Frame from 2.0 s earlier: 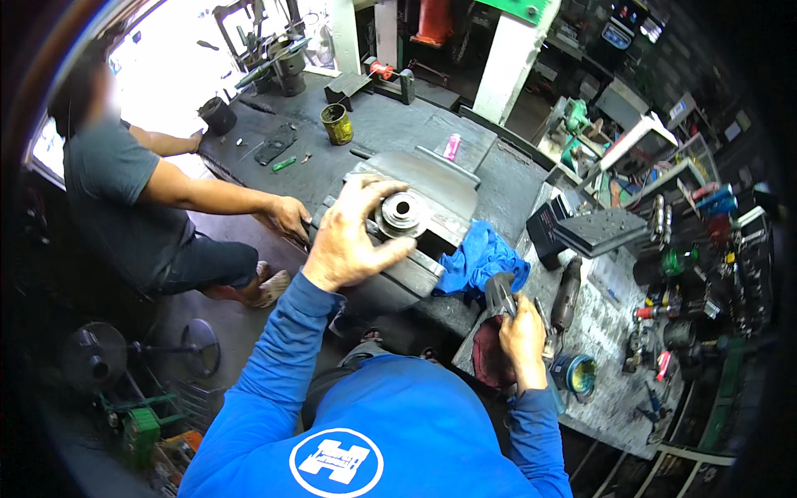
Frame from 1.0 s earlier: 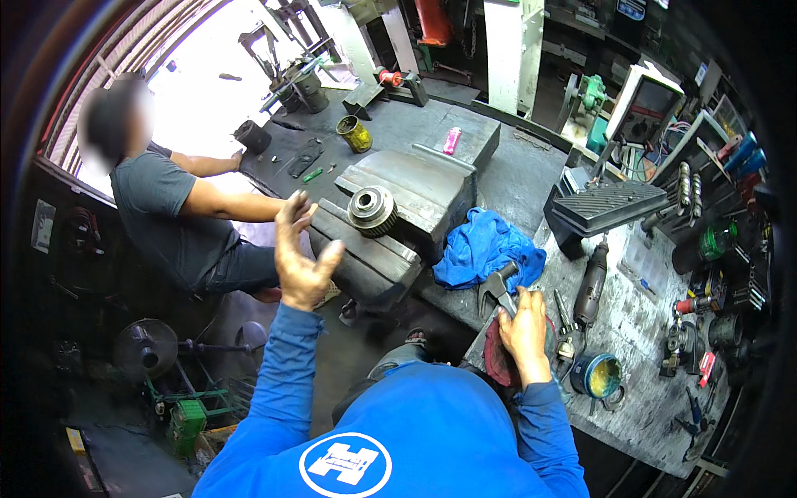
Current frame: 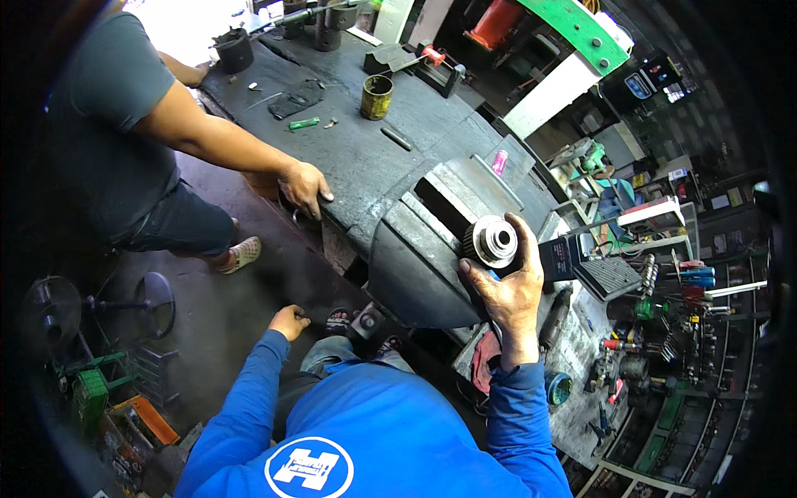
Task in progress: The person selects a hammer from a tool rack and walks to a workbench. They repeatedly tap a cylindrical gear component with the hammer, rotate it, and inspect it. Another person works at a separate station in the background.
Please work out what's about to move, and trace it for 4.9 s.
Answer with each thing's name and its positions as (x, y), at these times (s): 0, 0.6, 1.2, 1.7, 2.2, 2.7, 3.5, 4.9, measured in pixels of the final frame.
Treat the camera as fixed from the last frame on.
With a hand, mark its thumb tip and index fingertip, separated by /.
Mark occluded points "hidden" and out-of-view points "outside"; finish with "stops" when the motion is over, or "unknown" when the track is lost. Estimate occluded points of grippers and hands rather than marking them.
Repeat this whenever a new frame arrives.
cylindrical metal gear: (491, 242) (555, 335) (553, 405) (549, 407) (525, 389) (520, 396) (544, 396) (527, 393)
left hand: (308, 322)/(301, 314) (321, 321)/(316, 311) (469, 395)/(466, 381) (541, 418)/(537, 387) (521, 411)/(523, 368) (511, 417)/(516, 374) (535, 392)/(541, 380) (519, 375)/(529, 383)
right hand: (462, 264)/(508, 218) (576, 353)/(556, 304) (552, 424)/(548, 372) (533, 415)/(562, 383) (527, 410)/(524, 386) (519, 409)/(517, 383) (540, 414)/(543, 395) (523, 422)/(526, 406)

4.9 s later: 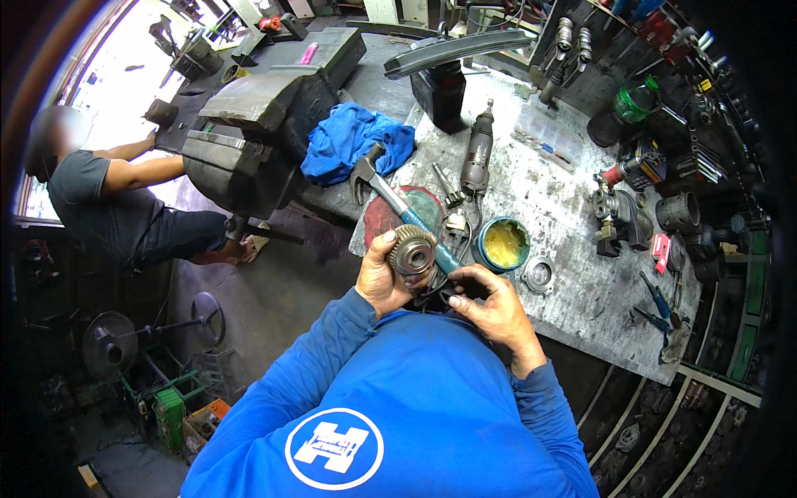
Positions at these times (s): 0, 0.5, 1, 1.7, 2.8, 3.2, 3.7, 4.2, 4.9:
cylindrical metal gear: (411, 251) (403, 236) (408, 231) stops
left hand: (386, 228)/(428, 241) (376, 217)/(411, 220) (380, 212)/(425, 223) stops

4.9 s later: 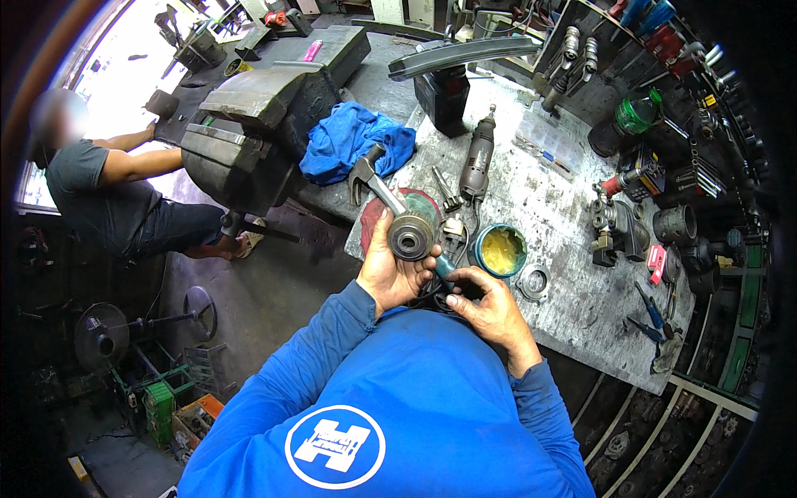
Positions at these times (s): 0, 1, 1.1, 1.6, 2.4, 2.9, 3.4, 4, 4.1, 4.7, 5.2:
cylindrical metal gear: (410, 237) (436, 244) (437, 245) (445, 252) (446, 249) (436, 243) (438, 245) (440, 254) (441, 256) stops
left hand: (378, 208)/(425, 229) (451, 271)/(431, 218) (451, 273)/(434, 219) (451, 271)/(442, 229) (437, 264)/(449, 230) (407, 229)/(445, 230) (419, 243)/(444, 230) (435, 271)/(442, 232) (437, 273)/(439, 234) stops
right hand: (445, 302)/(448, 280) (447, 299)/(451, 278) (447, 298)/(453, 273) (439, 300)/(467, 241) (441, 284)/(465, 243) (446, 284)/(463, 245) (446, 286)/(462, 248) (447, 289)/(463, 253) stops

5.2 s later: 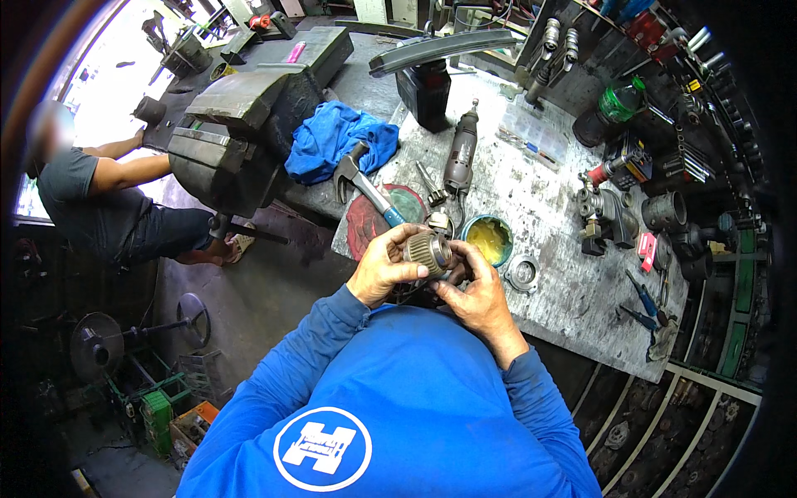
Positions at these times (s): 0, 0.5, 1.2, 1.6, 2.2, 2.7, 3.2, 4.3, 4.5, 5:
cylindrical metal gear: (428, 254) (427, 253) (417, 253) (406, 249) (383, 247) (383, 241) (403, 244) (348, 247) (361, 238) (389, 254)
metal pinion shaft: (431, 186) (431, 186) (431, 186) (431, 186) (431, 186) (431, 186) (431, 186) (427, 176) (426, 211) (407, 242)
left hand: (424, 272)/(429, 231) (430, 280)/(433, 228) (408, 267)/(415, 228) (388, 255)/(395, 232) (361, 263)/(377, 223) (363, 257)/(375, 220) (382, 251)/(390, 224) (321, 230)/(346, 223) (371, 249)/(361, 216) (396, 278)/(384, 211)
right hand: (433, 288)/(448, 245) (434, 284)/(446, 244) (409, 285)/(431, 231) (392, 276)/(419, 228) (372, 272)/(395, 228) (369, 265)/(396, 223) (397, 269)/(411, 224) (447, 193)/(438, 173) (460, 218)/(449, 197) (429, 227)/(416, 222)

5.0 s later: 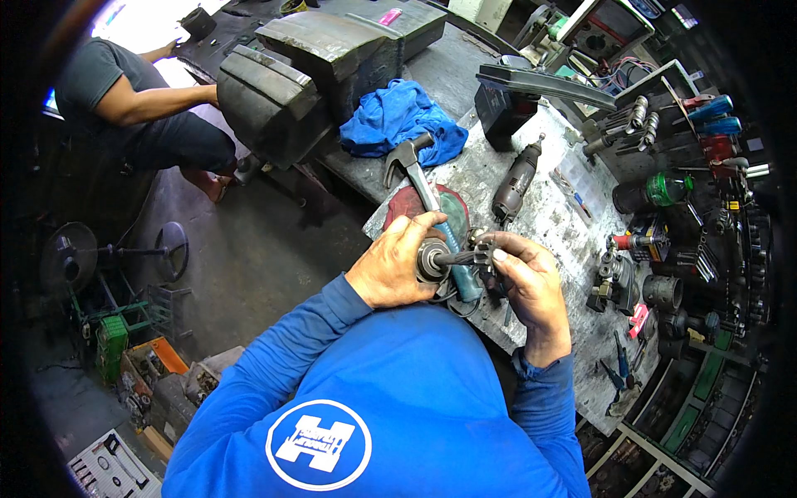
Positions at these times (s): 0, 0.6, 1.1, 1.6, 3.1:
cylindrical metal gear: (432, 259) (428, 242) (445, 243) (459, 257) (457, 257)
metal pinion shaft: (466, 258) (405, 219) (422, 219) (429, 247) (431, 251)
left hand: (430, 283)/(442, 215) (437, 273)/(412, 192) (398, 206)/(423, 199) (424, 254)/(425, 254) (423, 247)/(433, 259)
right hand: (492, 251)/(475, 239) (443, 276)/(449, 261) (425, 280)/(457, 227) (444, 291)/(468, 233) (449, 291)/(466, 236)

